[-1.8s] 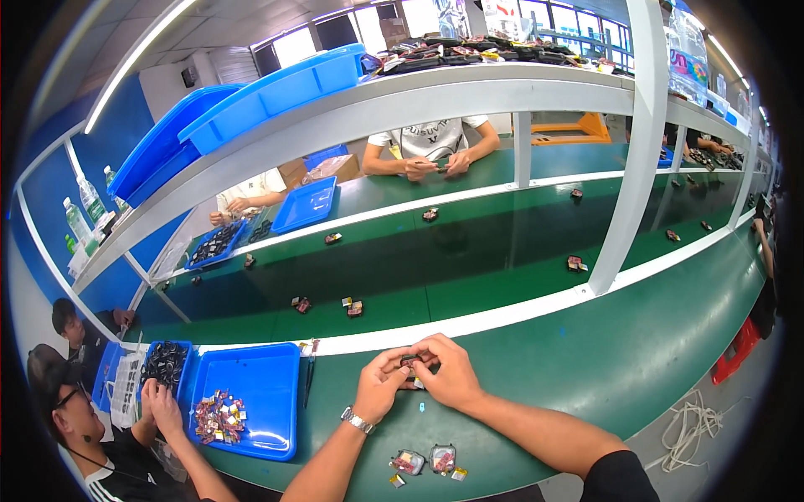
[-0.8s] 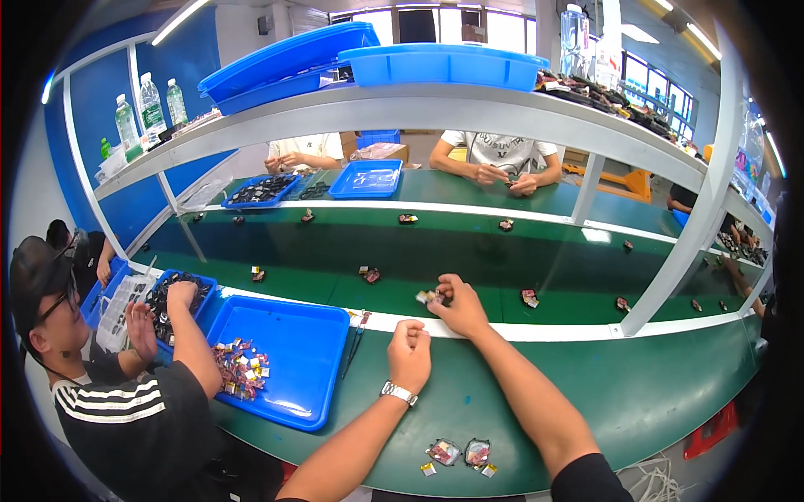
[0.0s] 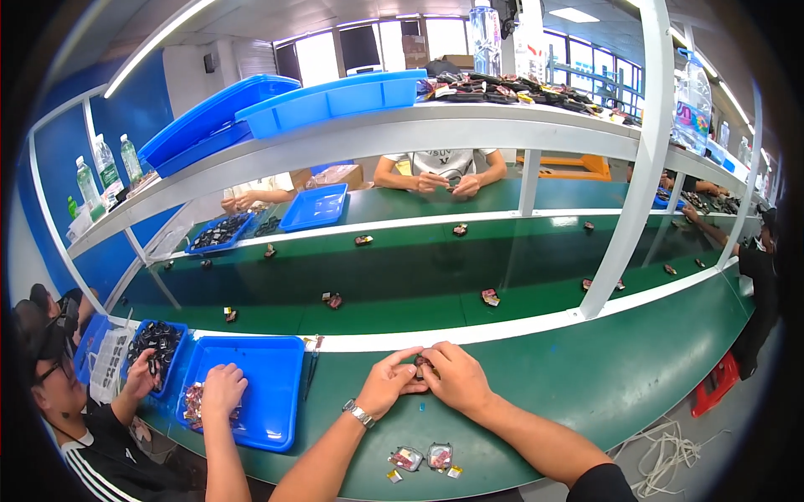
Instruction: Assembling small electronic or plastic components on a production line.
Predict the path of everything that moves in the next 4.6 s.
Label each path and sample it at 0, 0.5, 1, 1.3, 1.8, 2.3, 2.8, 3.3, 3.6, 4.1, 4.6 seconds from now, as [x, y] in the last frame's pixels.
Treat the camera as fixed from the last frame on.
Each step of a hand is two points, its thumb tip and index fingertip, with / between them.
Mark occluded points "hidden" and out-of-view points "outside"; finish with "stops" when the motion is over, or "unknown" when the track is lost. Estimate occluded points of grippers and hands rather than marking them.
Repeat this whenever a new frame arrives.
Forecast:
right hand: [425, 368]/[427, 357] [428, 370]/[425, 363] [428, 375]/[425, 367] [427, 372]/[426, 367] [429, 380]/[425, 376] [420, 377]/[417, 370] [417, 378]/[411, 369] [421, 375]/[414, 367] [423, 376]/[412, 366] [427, 372]/[425, 365] [425, 373]/[424, 366]

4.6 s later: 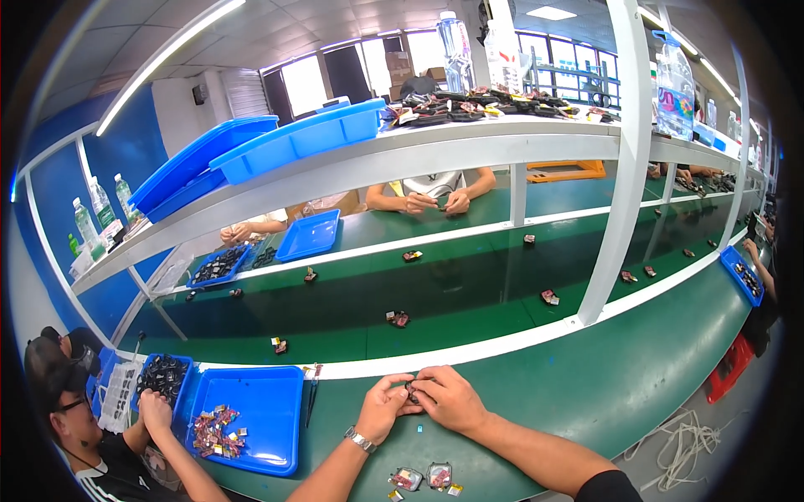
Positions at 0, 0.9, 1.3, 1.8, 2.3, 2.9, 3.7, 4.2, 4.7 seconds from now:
small black housing with red circuit board and battery: [411, 392] [426, 394] [432, 392] [402, 398] [406, 399] [411, 397] [412, 394] [495, 295] [522, 316]
small black housing with red circuit board and battery: [400, 319] [400, 319] [400, 319] [400, 319] [400, 319] [400, 319] [400, 319] [400, 319] [421, 380]
right hand: [420, 395]/[419, 388] [420, 388]/[421, 381] [420, 388]/[421, 380] [419, 387]/[422, 379] [419, 396]/[417, 385] [422, 390]/[419, 384] [422, 390]/[420, 385] [486, 307]/[497, 286] [445, 382]/[421, 343]

